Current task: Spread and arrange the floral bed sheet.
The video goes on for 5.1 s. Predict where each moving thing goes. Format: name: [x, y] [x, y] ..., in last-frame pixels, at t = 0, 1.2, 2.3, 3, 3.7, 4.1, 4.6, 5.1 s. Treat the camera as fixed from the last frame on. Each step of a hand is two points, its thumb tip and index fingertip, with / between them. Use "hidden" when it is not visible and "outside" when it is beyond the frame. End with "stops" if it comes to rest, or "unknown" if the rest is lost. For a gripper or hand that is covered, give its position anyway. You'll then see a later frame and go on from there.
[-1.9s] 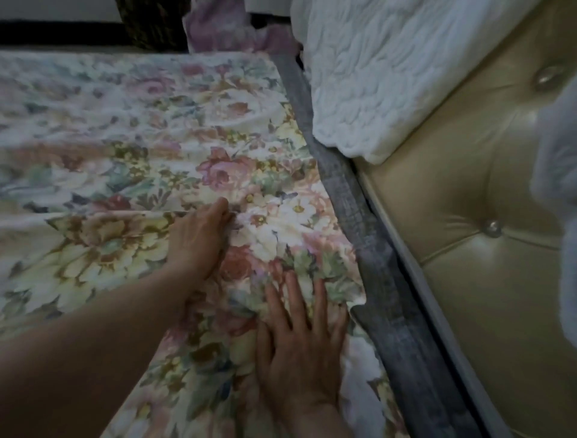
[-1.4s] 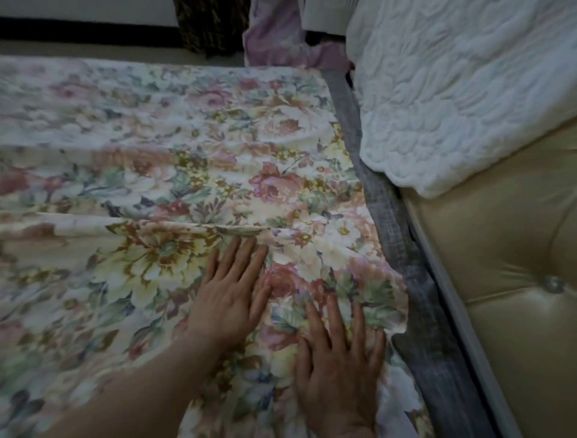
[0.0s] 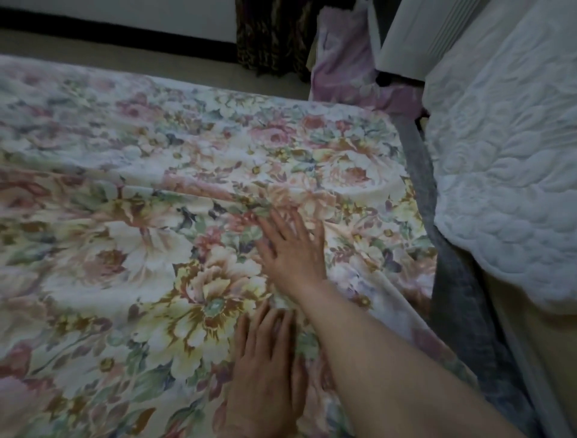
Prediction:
floral bed sheet: [207, 244] [223, 183] [247, 168] [253, 164] [246, 151] [252, 174] [281, 171] [274, 169]
left hand: [295, 351]/[281, 314] [225, 200]/[218, 179] [243, 108]/[240, 91] [239, 108]/[237, 88] [224, 108]/[227, 86] [239, 103]/[239, 90] [240, 105]/[243, 103] [240, 107]/[243, 101]
right hand: [261, 239]/[262, 216] [231, 175]/[242, 172] [244, 121]/[253, 117] [261, 88]/[265, 90] [252, 90]/[254, 93] [260, 86]/[259, 91] [360, 114]/[373, 112] [323, 101]/[327, 107]

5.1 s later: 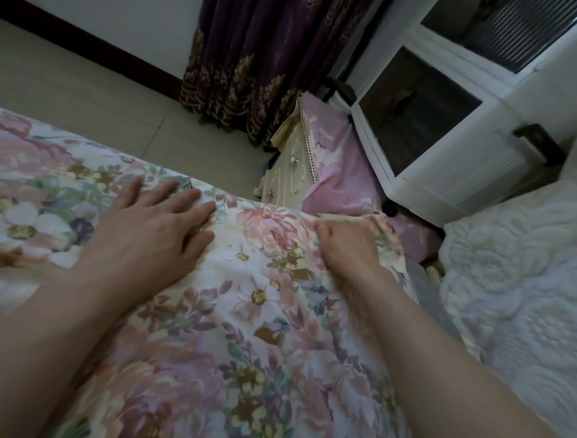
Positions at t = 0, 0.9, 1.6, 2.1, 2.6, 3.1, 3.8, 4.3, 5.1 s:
floral bed sheet: [234, 307] [284, 312] [305, 315] [289, 310] [290, 316] [311, 327] [299, 323] [307, 331] [314, 389]
left hand: [211, 229]/[211, 203] [305, 221]/[295, 219] [312, 204]/[311, 206] [335, 239]/[323, 223] [312, 223]/[305, 221] [345, 247]/[338, 227] [349, 248]/[346, 224] [314, 230]/[321, 200] [324, 357]/[317, 302]
right hand: [330, 224]/[327, 228] [338, 226]/[331, 220] [407, 237]/[400, 232] [358, 246]/[359, 245] [346, 230]/[336, 234] [394, 252]/[399, 240] [401, 248]/[391, 243] [352, 273]/[353, 244] [351, 379]/[353, 323]

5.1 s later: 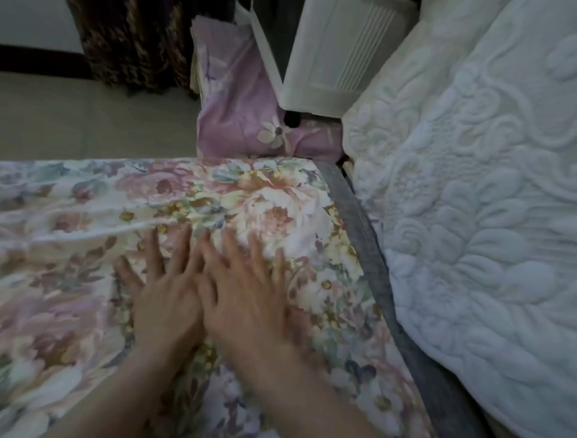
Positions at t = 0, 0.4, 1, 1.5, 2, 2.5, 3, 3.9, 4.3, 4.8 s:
floral bed sheet: [198, 294] [227, 313] [224, 321] [244, 350] [192, 378] outside outside outside outside outside
left hand: [213, 270]/[202, 230] [216, 261]/[205, 226] [215, 263]/[203, 228] [217, 260]/[203, 227] [260, 275]/[238, 242] outside outside outside outside unknown
right hand: [217, 278]/[220, 237] [259, 354]/[257, 312] [302, 313]/[297, 265] [345, 421]/[356, 370] [360, 424]/[370, 372] [362, 418]/[372, 368] outside outside outside unknown

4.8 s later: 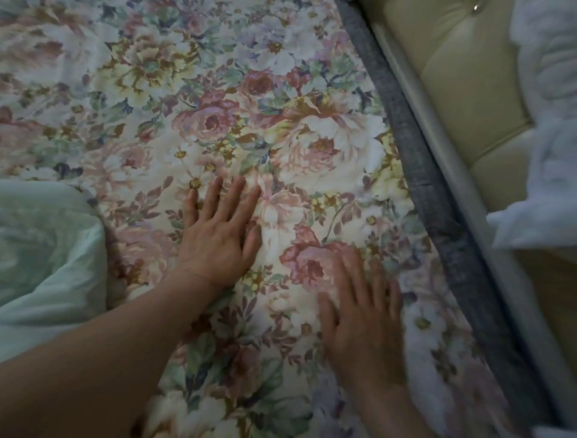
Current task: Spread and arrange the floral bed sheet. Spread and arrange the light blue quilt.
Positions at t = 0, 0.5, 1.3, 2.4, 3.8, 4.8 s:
floral bed sheet: [261, 208] [251, 228] outside hidden hidden hidden
light blue quilt: [50, 262] [50, 262] [50, 262] [50, 262] [50, 262] outside
left hand: [255, 223]/[253, 186] [310, 347]/[301, 297] outside outside unknown
right hand: [322, 293]/[337, 258] [337, 283]/[354, 249] outside outside unknown

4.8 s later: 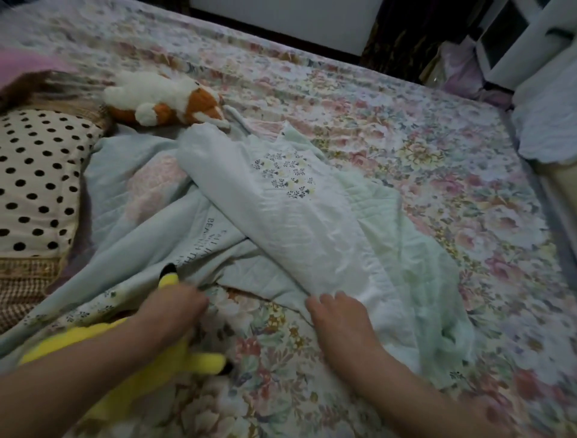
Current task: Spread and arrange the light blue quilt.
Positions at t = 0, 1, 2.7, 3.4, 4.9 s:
light blue quilt: [270, 230] [265, 252] [242, 282] [242, 264] [322, 261]
yellow Pikachu plush toy: [131, 370] [181, 143] stops
left hand: [189, 300]/[193, 304] [187, 305]/[198, 303] [377, 412]/[378, 393] [371, 330]/[367, 314] [431, 194]/[425, 187]
right hand: [318, 340]/[311, 320] [283, 282]/[276, 279] [388, 379]/[358, 341] [385, 366]/[427, 305] [457, 199]/[458, 201]

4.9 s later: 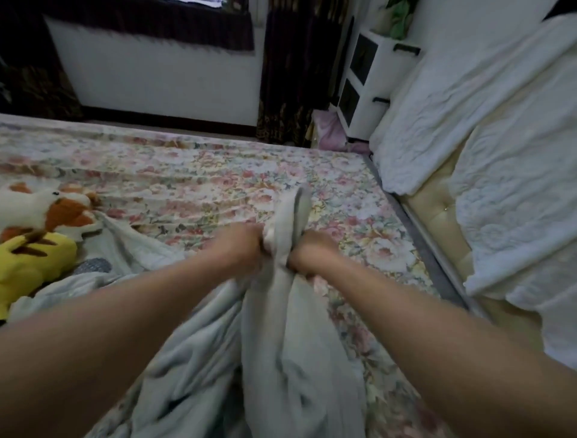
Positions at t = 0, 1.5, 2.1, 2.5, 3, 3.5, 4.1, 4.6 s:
light blue quilt: [243, 334] [209, 302] [202, 327] [212, 356] [227, 398] [233, 425] outside outside
left hand: [257, 275]/[257, 266] [166, 290]/[162, 282] [229, 358]/[245, 353] unknown
right hand: [283, 271]/[287, 272] [261, 307]/[258, 286] [264, 333]/[272, 345] unknown

